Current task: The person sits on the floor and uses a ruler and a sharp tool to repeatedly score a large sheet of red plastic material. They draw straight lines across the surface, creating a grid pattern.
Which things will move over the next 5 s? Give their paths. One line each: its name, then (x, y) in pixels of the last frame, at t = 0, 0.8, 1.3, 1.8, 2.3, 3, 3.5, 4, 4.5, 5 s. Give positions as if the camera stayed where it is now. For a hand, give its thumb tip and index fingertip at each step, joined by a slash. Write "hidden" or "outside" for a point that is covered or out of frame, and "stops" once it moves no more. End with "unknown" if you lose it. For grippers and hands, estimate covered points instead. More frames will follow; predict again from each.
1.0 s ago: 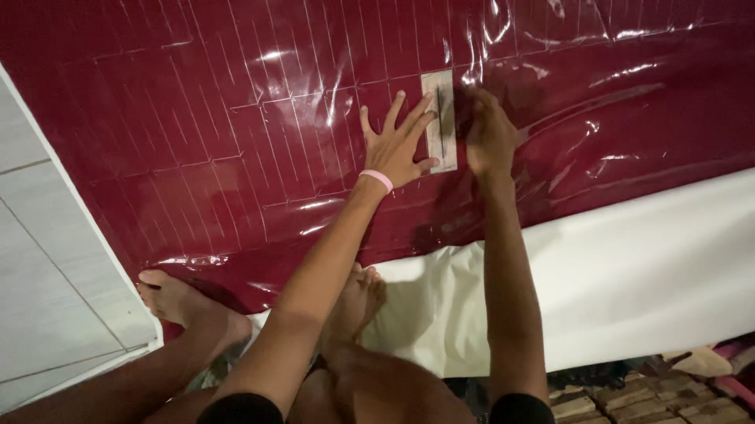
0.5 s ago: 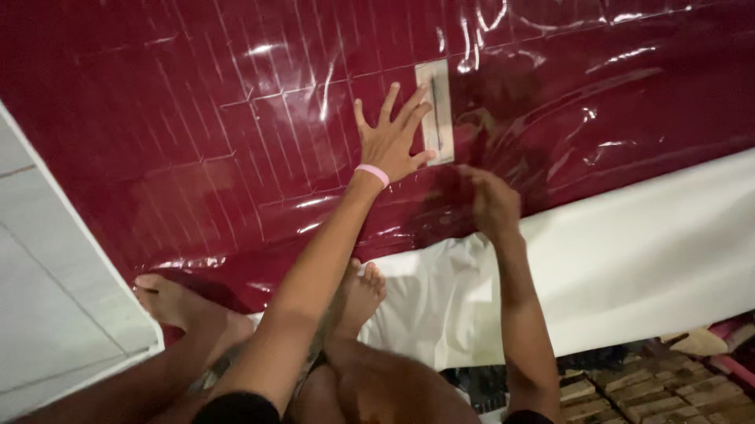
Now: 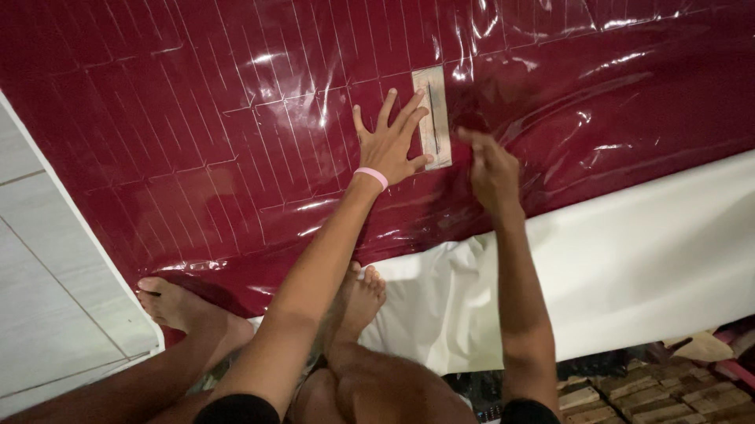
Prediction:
flat wooden ruler template with a dark center line: (432, 118) (468, 107) (468, 108) (468, 108) (469, 109) (467, 111) (463, 113) (456, 118) (456, 118) (430, 122)
thin metal scoring tool: (458, 132) (487, 137) (505, 134) (505, 127) (491, 66) (498, 158) (473, 166) hidden hidden hidden
left hand: (432, 163)/(426, 110) (466, 154)/(462, 100) (464, 156)/(463, 103) (465, 155)/(462, 104) (466, 154)/(460, 103) (463, 156)/(455, 95) (460, 157)/(453, 101) (311, 222)/(296, 199) (311, 222)/(297, 198) (308, 223)/(290, 205)
right hand: (477, 143)/(466, 132) (515, 151)/(502, 143) (529, 148)/(515, 141) (525, 138)/(516, 129) (508, 81)/(498, 70) (515, 161)/(502, 154) (489, 169)/(481, 161) (348, 229)/(348, 207) (399, 194)/(406, 172) (434, 174)/(444, 166)

